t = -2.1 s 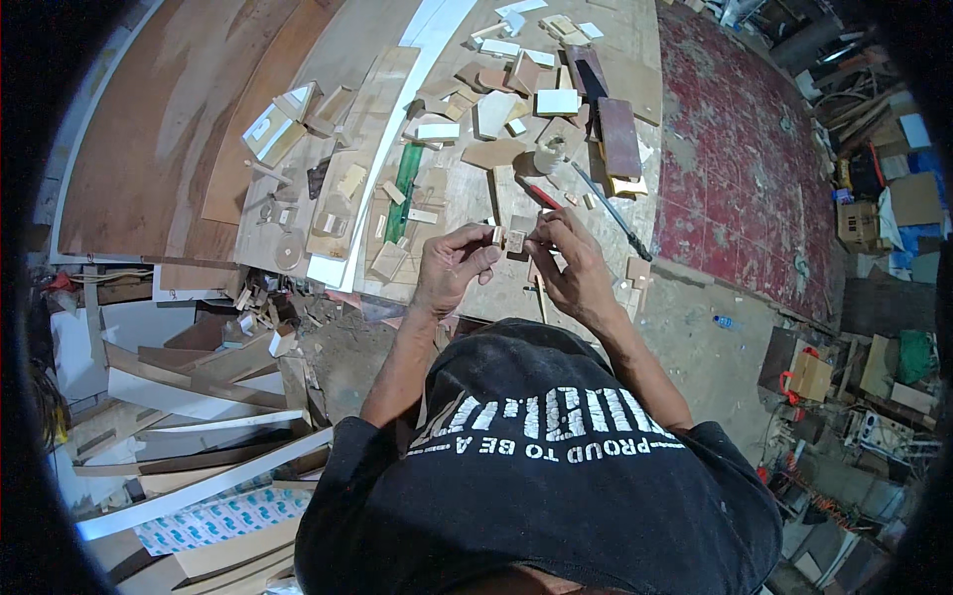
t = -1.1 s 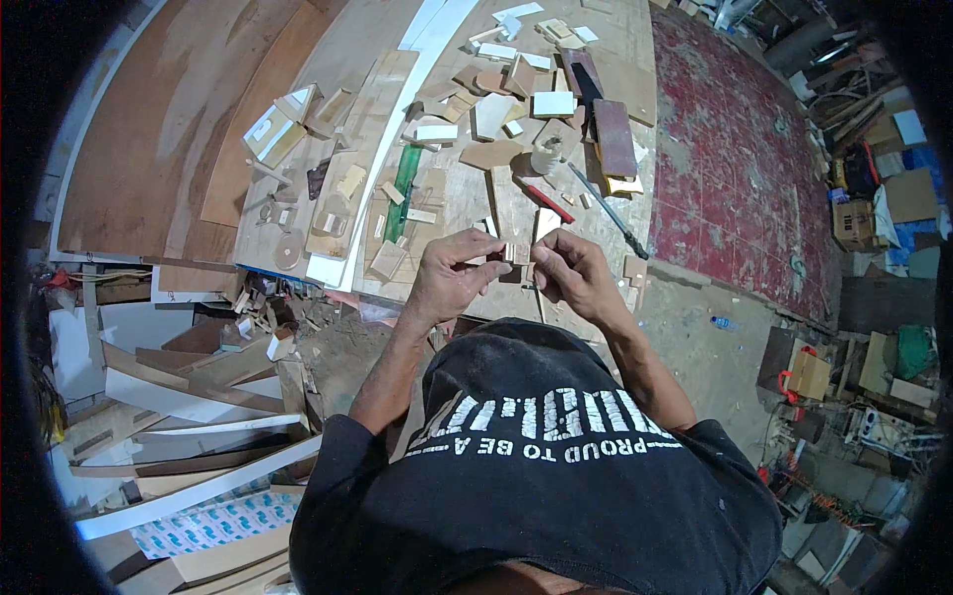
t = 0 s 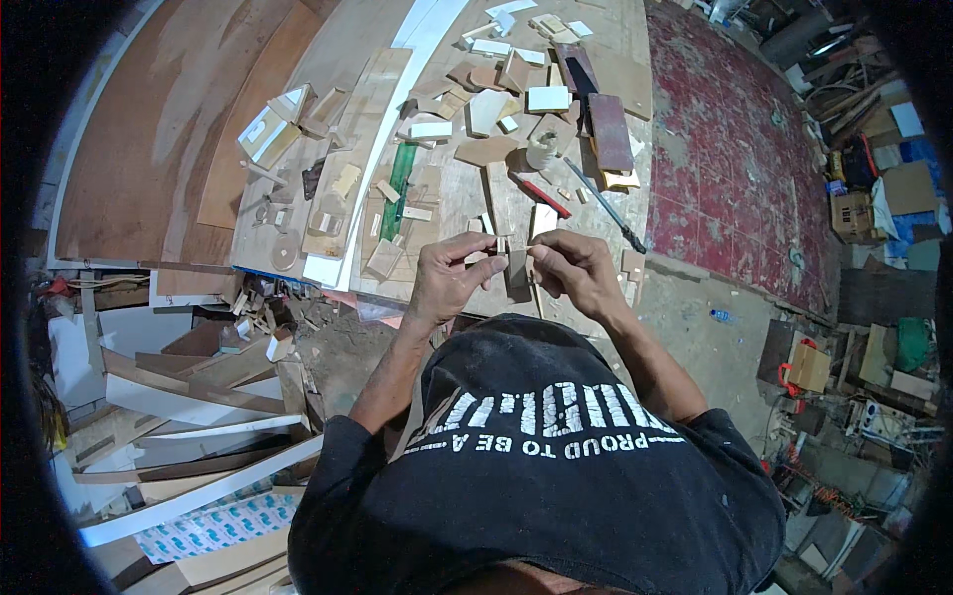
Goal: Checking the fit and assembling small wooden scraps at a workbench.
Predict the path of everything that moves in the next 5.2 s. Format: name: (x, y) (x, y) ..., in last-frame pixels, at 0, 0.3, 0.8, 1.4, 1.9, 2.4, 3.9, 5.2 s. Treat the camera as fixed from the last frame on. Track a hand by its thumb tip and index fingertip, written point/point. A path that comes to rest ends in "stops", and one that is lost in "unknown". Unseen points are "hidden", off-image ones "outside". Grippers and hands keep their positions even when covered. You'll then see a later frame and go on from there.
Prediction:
thin wooden dowel: (518, 248) (516, 253) (510, 242) (495, 229) (496, 221) (502, 227) (540, 204) (516, 247)
short drilled wooden strip: (517, 268) (519, 273) (507, 270) (512, 256) (508, 249) (513, 245) (565, 213) (526, 256)
small pale wooden strip: (502, 245) (503, 250) (492, 244) (479, 233) (481, 223) (487, 230) (479, 210) (502, 248)
left hand: (503, 262)/(504, 243) (502, 267)/(505, 250) (495, 260)/(495, 228) (482, 250)/(480, 218) (486, 239)/(484, 221) (491, 246)/(488, 223) (482, 228)/(484, 205) (505, 270)/(511, 233)
right hand: (537, 253)/(531, 255) (534, 258)/(528, 254) (522, 244)/(516, 252) (507, 232)/(502, 231) (508, 224)/(505, 225) (516, 231)/(514, 226) (566, 212)/(574, 226) (542, 269)/(517, 243)

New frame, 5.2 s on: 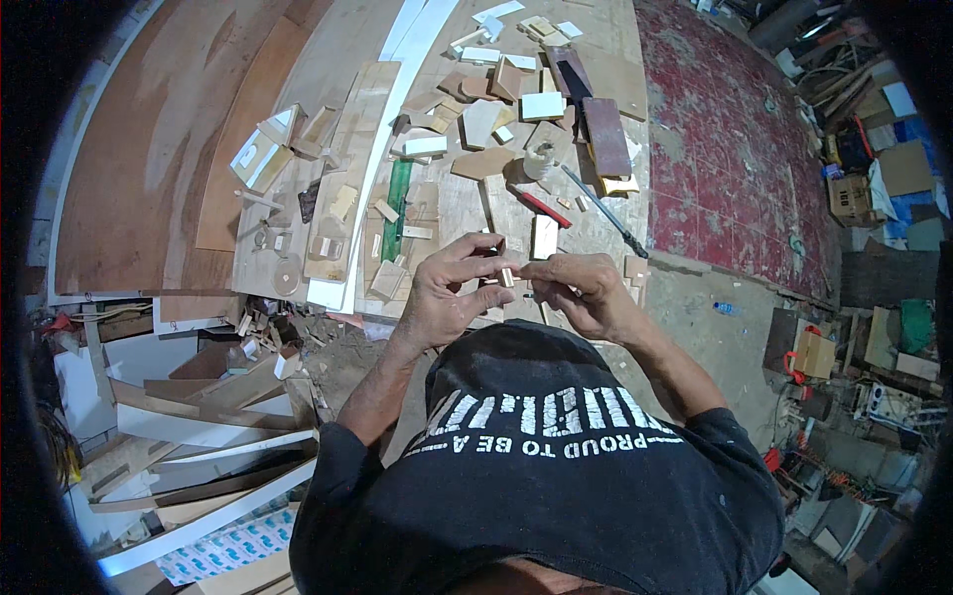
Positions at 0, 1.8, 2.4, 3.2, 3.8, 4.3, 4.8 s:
thin wooden dowel: (520, 274) (525, 275) (514, 263) (489, 268) (490, 232) (497, 214) (496, 196)
short drilled wooden strip: (530, 283) (533, 277) (514, 267) (485, 270) hidden hidden hidden
small pale wooden strip: (506, 277) (516, 264) (498, 259) (487, 270) (426, 251) (416, 238) (407, 227)
wooden strip with a hole: (386, 210) (386, 210) (386, 210) (386, 210) (386, 210) (388, 211) (406, 194)
left hand: (510, 299)/(514, 261) (511, 292)/(504, 257) (506, 283)/(500, 246) (478, 284)/(471, 256) (422, 257)/(417, 237) (393, 214)/(382, 215) (405, 197)/(408, 195)
right hand: (546, 294)/(521, 271) (546, 276)/(545, 267) (523, 267)/(523, 261) (492, 263)/(494, 278) (502, 233)/(505, 235) (513, 215)/(515, 224) (516, 202)/(515, 209)

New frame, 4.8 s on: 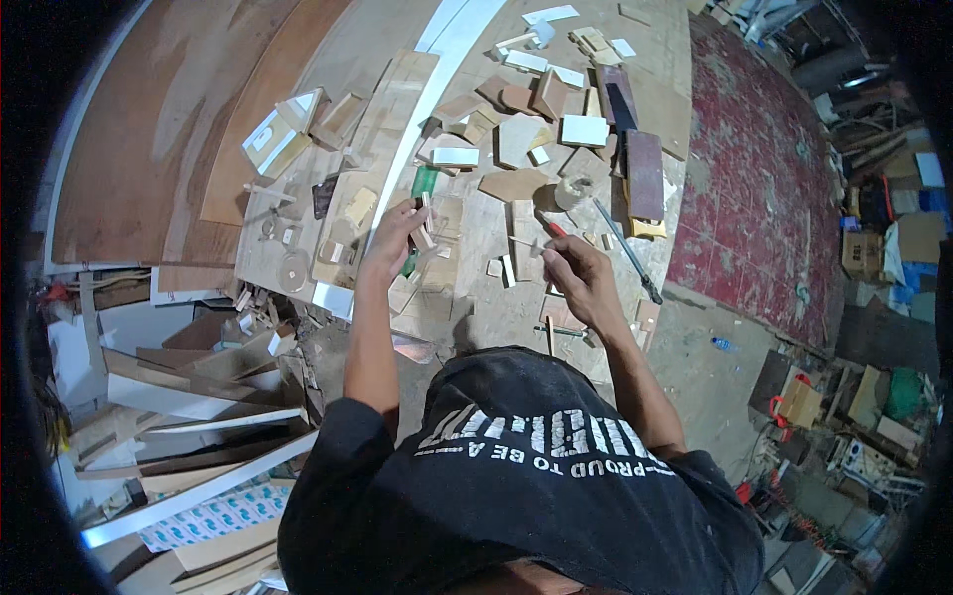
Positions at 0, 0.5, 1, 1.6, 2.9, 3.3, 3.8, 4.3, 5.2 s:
thin wooden dowel: (526, 242) (527, 264) (559, 303) (577, 336) (581, 348) (583, 344) (625, 336) (591, 358) (590, 350)
short drilled wooden strip: hidden (535, 276) (553, 298) (568, 339) (571, 359) (571, 355) (602, 352) (581, 356) (579, 356)
small pale wooden strip: (421, 238) (472, 296) (513, 345) (513, 345) (513, 345) (513, 345) (513, 345) hidden hidden
wooden strip with a hole: (426, 210) (502, 278) (531, 298) (548, 329) (543, 346) (552, 348) (541, 340) (565, 356) (567, 356)
left hand: (425, 214)/(427, 210) (503, 285)/(510, 256) (541, 321)/(544, 289) (564, 345)/(562, 317) (556, 349)/(562, 306) (562, 348)/(562, 313) (541, 328)/(550, 294) (564, 363)/(571, 329) (581, 355)/(583, 319)
right hand: (547, 255)/(543, 259) (552, 281)/(548, 272) (572, 314)/(569, 306) (592, 345)/(593, 337) (599, 359)/(597, 351) (600, 353)/(595, 347) (633, 347)/(623, 348) (601, 362)/(603, 355) (602, 355)/(607, 350)

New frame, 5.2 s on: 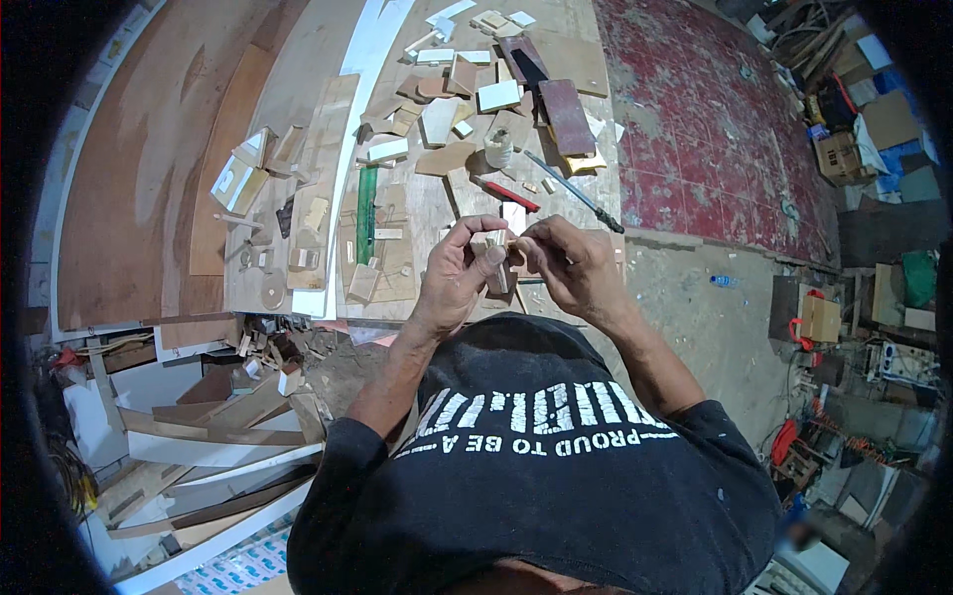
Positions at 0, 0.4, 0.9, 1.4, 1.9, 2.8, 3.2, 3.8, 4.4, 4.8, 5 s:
thin wooden dowel: (511, 245) (521, 242) (512, 240) (502, 238) (512, 234) (528, 236) (534, 240) (542, 245) (522, 238) (517, 261) (523, 273)
short drilled wooden strip: (503, 256) (503, 245) (509, 243) (514, 240) (528, 237) (516, 235) (514, 253) (551, 248) (534, 241) (510, 266) (507, 265)
wooden strip with a hole: (493, 260) (489, 249) (494, 244) (489, 245) (469, 244) (475, 250) (478, 263) (423, 254) (405, 227) stops
left hand: (502, 252)/(503, 225) (508, 260)/(499, 224) (513, 265)/(507, 228) (506, 260)/(503, 225) (485, 244)/(480, 217) (515, 256)/(512, 230) (517, 269)/(518, 237) (451, 245)/(450, 248) (425, 230)/(415, 224) (511, 274)/(518, 255) (478, 272)/(482, 260)
right hand: (524, 246)/(529, 243) (523, 256)/(523, 237) (521, 250)/(518, 235) (525, 253)/(523, 232) (536, 247)/(534, 222) (529, 248)/(523, 224) (536, 258)/(533, 248) (572, 255)/(567, 248) (542, 249)/(545, 252) (520, 271)/(526, 275) (550, 286)/(546, 283)

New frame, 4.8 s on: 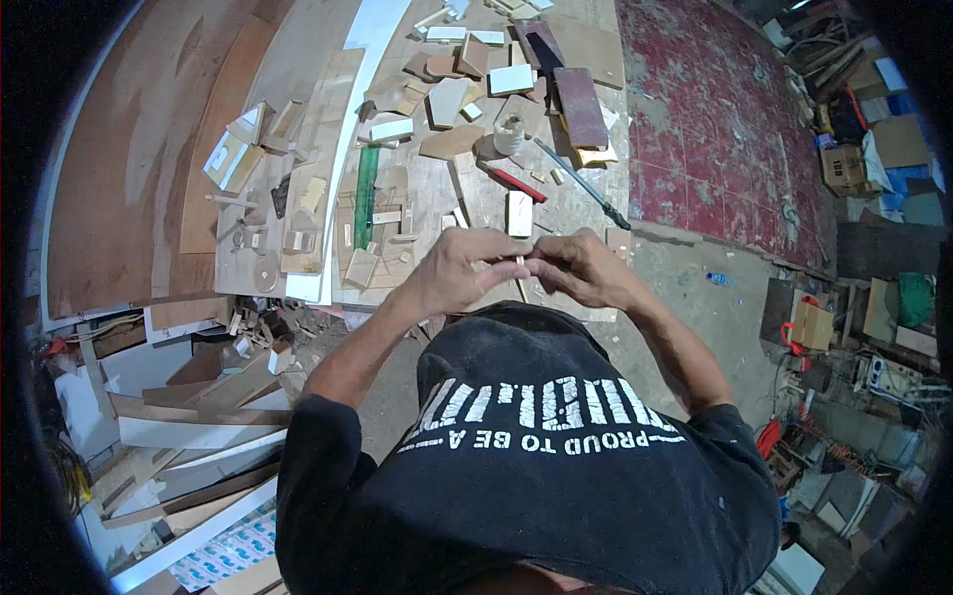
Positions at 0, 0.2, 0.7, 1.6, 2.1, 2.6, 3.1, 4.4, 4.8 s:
thin wooden dowel: (529, 260) (535, 273) (498, 241) (516, 212) (499, 181) (477, 162) (485, 170) (493, 208) (491, 213)
short drilled wooden strip: (521, 265) (517, 261) (509, 255) (526, 234) (518, 214) (491, 200) (499, 200) (518, 219) (519, 222)
wooden strip with a hole: (407, 220) (407, 220) (407, 220) (406, 210) (436, 198) (466, 218) (478, 209) (460, 217) (461, 221)
left hand: (522, 274)/(530, 254) (487, 270)/(493, 257) (425, 253)/(422, 244) (416, 212)/(401, 210) (452, 206)/(443, 193) (470, 204)/(470, 184) (487, 218)/(475, 186) (465, 216)/(460, 180) (470, 228)/(464, 192)
right hand: (531, 272)/(536, 274) (562, 289)/(558, 286) (515, 252)/(512, 247) (517, 243)/(514, 227) (496, 220)/(496, 198) (481, 204)/(479, 182) (492, 207)/(483, 187) (532, 223)/(516, 205) (532, 224)/(516, 209)

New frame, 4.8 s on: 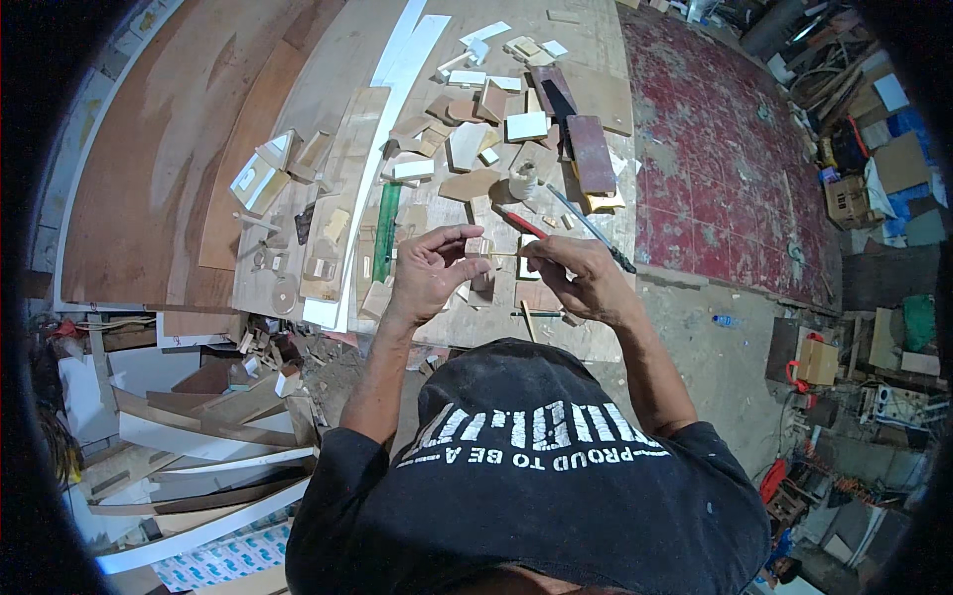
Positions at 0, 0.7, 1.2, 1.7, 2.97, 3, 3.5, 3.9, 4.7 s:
thin wooden dowel: (505, 254) (527, 271) (531, 265) hidden hidden hidden hidden hidden (472, 278)
short drilled wooden strip: (530, 263) (537, 280) (532, 262) hidden (540, 236) (540, 240) (539, 270) (539, 286) (479, 275)
wooden strip with a hole: (478, 260) (506, 264) (516, 259) (509, 234) (524, 233) (524, 238) (513, 286) (530, 287) (461, 288)
small plywood block assembly: (377, 299) (377, 299) (377, 299) (377, 299) (377, 299) (377, 299) (377, 299) (377, 298) (394, 280)
left hand: (484, 267)/(481, 234) (508, 285)/(508, 251) (519, 279)/(517, 247) (511, 253)/(517, 221) (524, 260)/(525, 211) (524, 264)/(524, 217) (519, 284)/(517, 253) (387, 301)/(370, 290) (405, 285)/(394, 272)
right hand: (542, 266)/(528, 252) (544, 278)/(539, 272) (541, 274)/(538, 264) (541, 252)/(531, 242) (553, 244)/(547, 246) (552, 247)/(546, 250) (540, 273)/(543, 278) (554, 291)/(552, 298) (487, 273)/(491, 288)

